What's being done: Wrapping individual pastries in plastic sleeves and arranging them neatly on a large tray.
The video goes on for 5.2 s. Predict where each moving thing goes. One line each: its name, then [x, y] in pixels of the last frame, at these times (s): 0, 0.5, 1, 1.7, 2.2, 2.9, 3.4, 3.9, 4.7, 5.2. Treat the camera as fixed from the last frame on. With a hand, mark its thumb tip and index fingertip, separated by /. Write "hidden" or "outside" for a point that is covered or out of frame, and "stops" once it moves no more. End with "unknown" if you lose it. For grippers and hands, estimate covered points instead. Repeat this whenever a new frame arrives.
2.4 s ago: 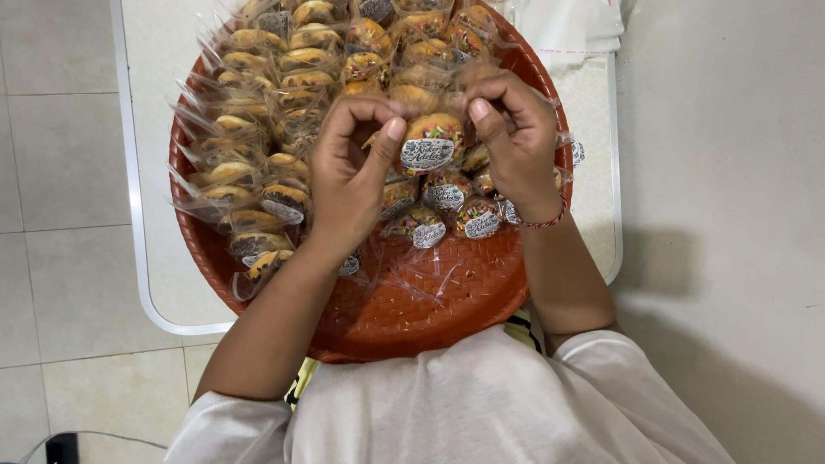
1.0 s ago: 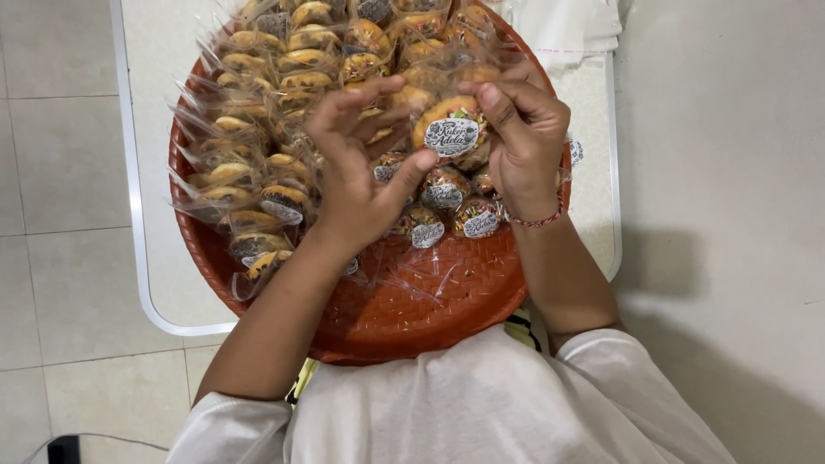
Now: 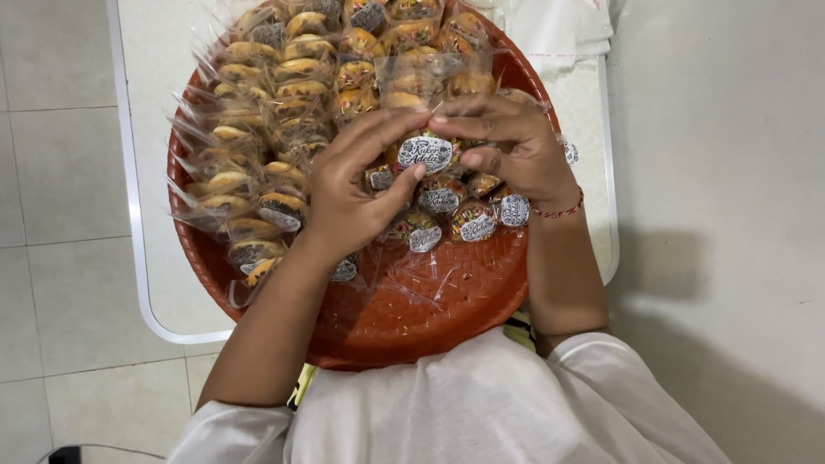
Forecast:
wrapped sprinkle pastry with label: [425, 147] [422, 130] [408, 113] [410, 116] [414, 133] [552, 39] [510, 69] stops
wrapped golden pastry with label: [472, 82] [472, 82] [472, 82] [472, 82] [472, 82] [472, 82] [472, 82] [472, 82] [527, 53] [429, 148]
left hand: [426, 165]/[417, 115] [420, 152]/[407, 106] [402, 131]/[381, 80] [403, 135]/[381, 80] [401, 140]/[387, 113] [406, 142]/[384, 105] [410, 143]/[399, 109] [404, 138]/[392, 107] [405, 140]/[396, 106] [378, 127]/[385, 91]
right hand: [459, 157]/[442, 125] [444, 147]/[439, 104] [412, 143]/[424, 76] [414, 139]/[430, 77] [419, 140]/[434, 102] [560, 56]/[576, 26] [518, 72]/[520, 50] [492, 106]/[500, 54] [574, 42]/[568, 41] [468, 113]/[460, 112]

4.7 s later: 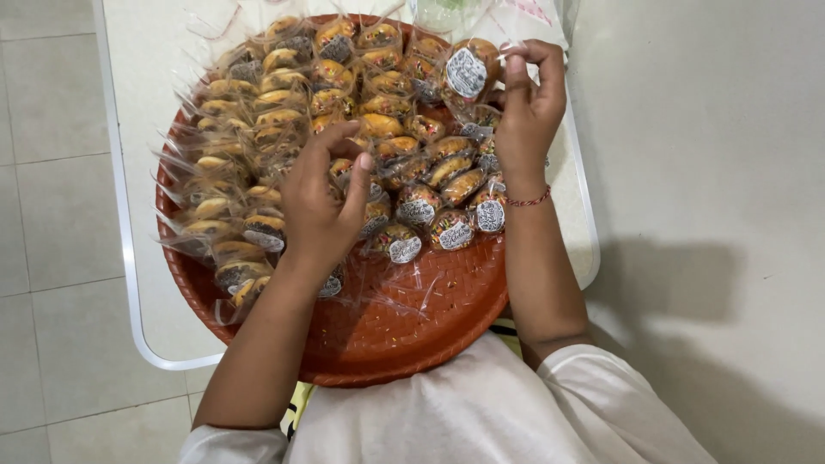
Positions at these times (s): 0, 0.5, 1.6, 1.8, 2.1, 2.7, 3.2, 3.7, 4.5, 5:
wrapped golden pastry with label: [469, 70] [387, 162] [393, 193] [396, 193] [400, 192] [400, 205] [358, 182] [392, 189] [396, 191] [401, 196]
left hand: [367, 157]/[355, 126] [341, 146]/[345, 114] [388, 167]/[375, 147] [392, 168]/[383, 155] [394, 171]/[388, 165] [397, 183]/[388, 176] [353, 153]/[347, 156] [383, 175]/[381, 174] [389, 194]/[385, 190] [391, 188]/[389, 187]
right hand: [515, 57]/[510, 57] [422, 127]/[415, 127] [416, 153]/[398, 154] [412, 156]/[402, 153] [401, 160]/[402, 166] [392, 183]/[403, 196] [447, 109]/[445, 134] [406, 129]/[408, 145] stops

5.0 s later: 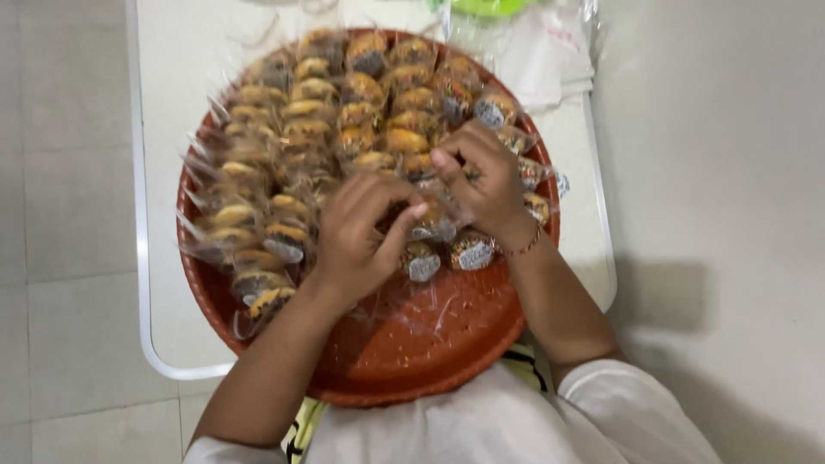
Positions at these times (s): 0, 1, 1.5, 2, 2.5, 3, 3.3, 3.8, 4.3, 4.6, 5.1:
wrapped golden pastry with label: [433, 214] [411, 213] [408, 205] [405, 191] [414, 194] [398, 184] [377, 169] [359, 158] [374, 162] [395, 174] [421, 187]
left hand: [425, 206]/[423, 204] [417, 188]/[413, 185] [415, 182]/[411, 179] [397, 176]/[399, 176] [410, 182]/[409, 177] [367, 162]/[373, 166] [334, 147]/[335, 150] [313, 147]/[308, 148] [333, 150]/[329, 149] [357, 154]/[355, 155] [388, 165]/[383, 160]
right hand: [437, 149]/[439, 166] [418, 182]/[417, 173] [425, 178]/[422, 182] [492, 128]/[487, 135] [417, 191]/[415, 177] [503, 120]/[497, 126] [521, 110]/[521, 108] [453, 192]/[454, 191] [422, 225]/[416, 229] [439, 180]/[428, 175] [449, 173]/[447, 158]

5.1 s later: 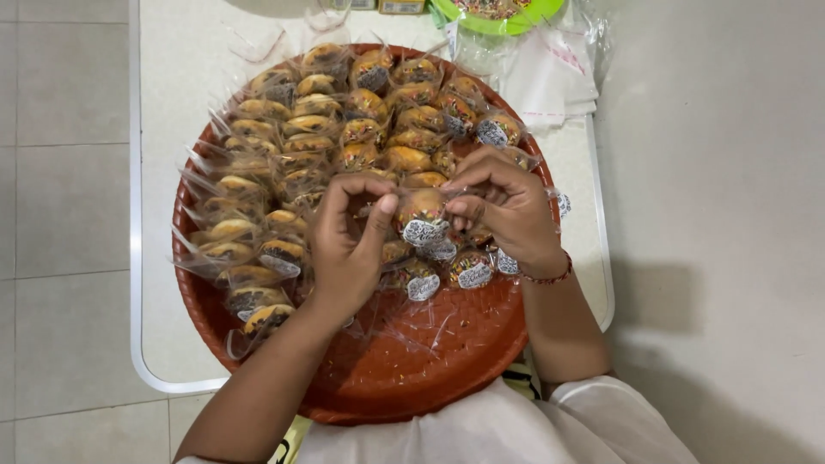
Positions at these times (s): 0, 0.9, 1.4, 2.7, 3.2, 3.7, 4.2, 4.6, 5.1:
wrapped golden pastry with label: [421, 217] [427, 211] [423, 216] [411, 208] [411, 213] [401, 216] [400, 205] [408, 193] [413, 186]
left hand: [389, 195]/[384, 189] [410, 202]/[400, 180] [399, 201]/[391, 209] [416, 213]/[369, 157] [409, 215]/[364, 158] [407, 217]/[364, 168] [372, 191]/[341, 153] [408, 216]/[381, 156] [411, 215]/[377, 144]
right hand: [449, 204]/[447, 189] [440, 203]/[446, 193] [436, 214]/[449, 207] [442, 201]/[469, 148] [452, 259]/[420, 226] [446, 235]/[425, 206] [438, 211]/[419, 180] [420, 236]/[439, 154] [426, 215]/[439, 144]

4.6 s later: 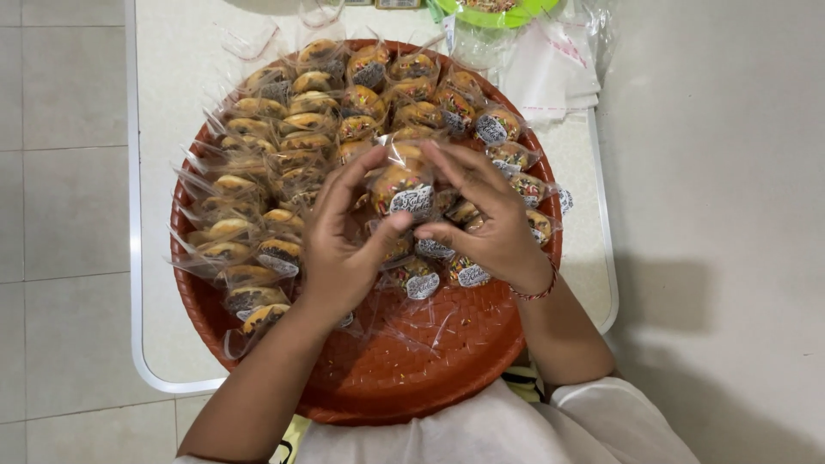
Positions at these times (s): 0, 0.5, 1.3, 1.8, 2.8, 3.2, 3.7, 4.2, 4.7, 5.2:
wrapped golden pastry with label: [404, 189] [409, 182] [424, 199] [429, 209] [508, 122] [482, 119] [468, 135] stops
wrapped pastry with colorful sprinkles: [450, 158] [450, 158] [450, 158] [450, 158] [450, 158] [450, 158] [450, 158] [450, 158] [450, 157] [443, 205]
left hand: [404, 213]/[376, 152] [408, 212]/[372, 141] [416, 228]/[383, 190] [416, 230]/[406, 190] [394, 208]/[385, 214] [393, 205]/[385, 215] [391, 206]/[384, 214] [393, 202]/[391, 196] [390, 200]/[390, 195] [392, 205]/[384, 198]
right hand: [417, 233]/[434, 150] [424, 212]/[435, 140] [426, 228]/[437, 176] [418, 246]/[416, 150] [494, 143]/[540, 114] [477, 139]/[508, 112] [483, 140]/[475, 139] [488, 169]/[481, 143] [475, 151]/[473, 153] [473, 167]/[469, 163]

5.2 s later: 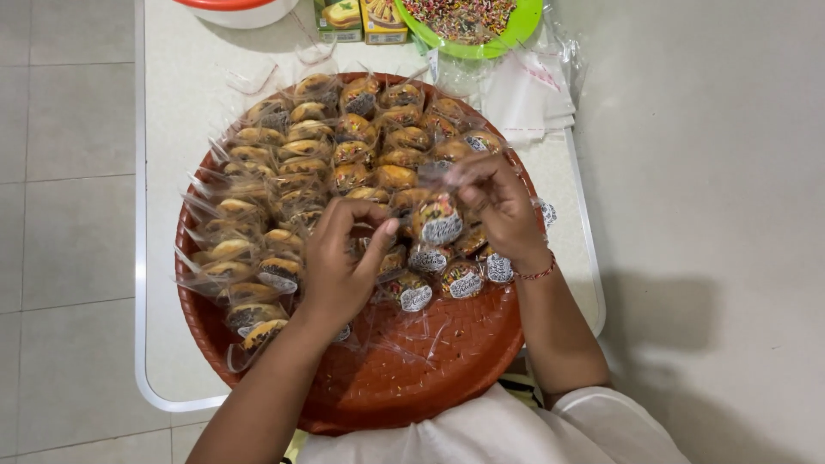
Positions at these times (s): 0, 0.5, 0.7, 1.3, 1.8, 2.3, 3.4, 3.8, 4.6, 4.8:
wrapped pastry with colorful sprinkles: [437, 219] [399, 231] [382, 241] [394, 249] [401, 251] [392, 247] [343, 225] [342, 222] [373, 229] [379, 230]
left hand: [389, 220]/[381, 214] [371, 212]/[374, 218] [357, 207]/[363, 214] [385, 212]/[381, 224] [396, 217]/[397, 226] [372, 212]/[375, 218] [292, 203]/[296, 210] [295, 200]/[299, 207] [333, 195]/[340, 200] [344, 199]/[351, 205]
right hand: [463, 183]/[459, 179] [431, 214]/[439, 200] [457, 180]/[457, 166] [387, 220]/[386, 218] [398, 205]/[397, 210] [473, 143]/[467, 154] [382, 296]/[382, 286] [383, 296]/[379, 296] [392, 229]/[391, 202] [399, 215]/[399, 198]

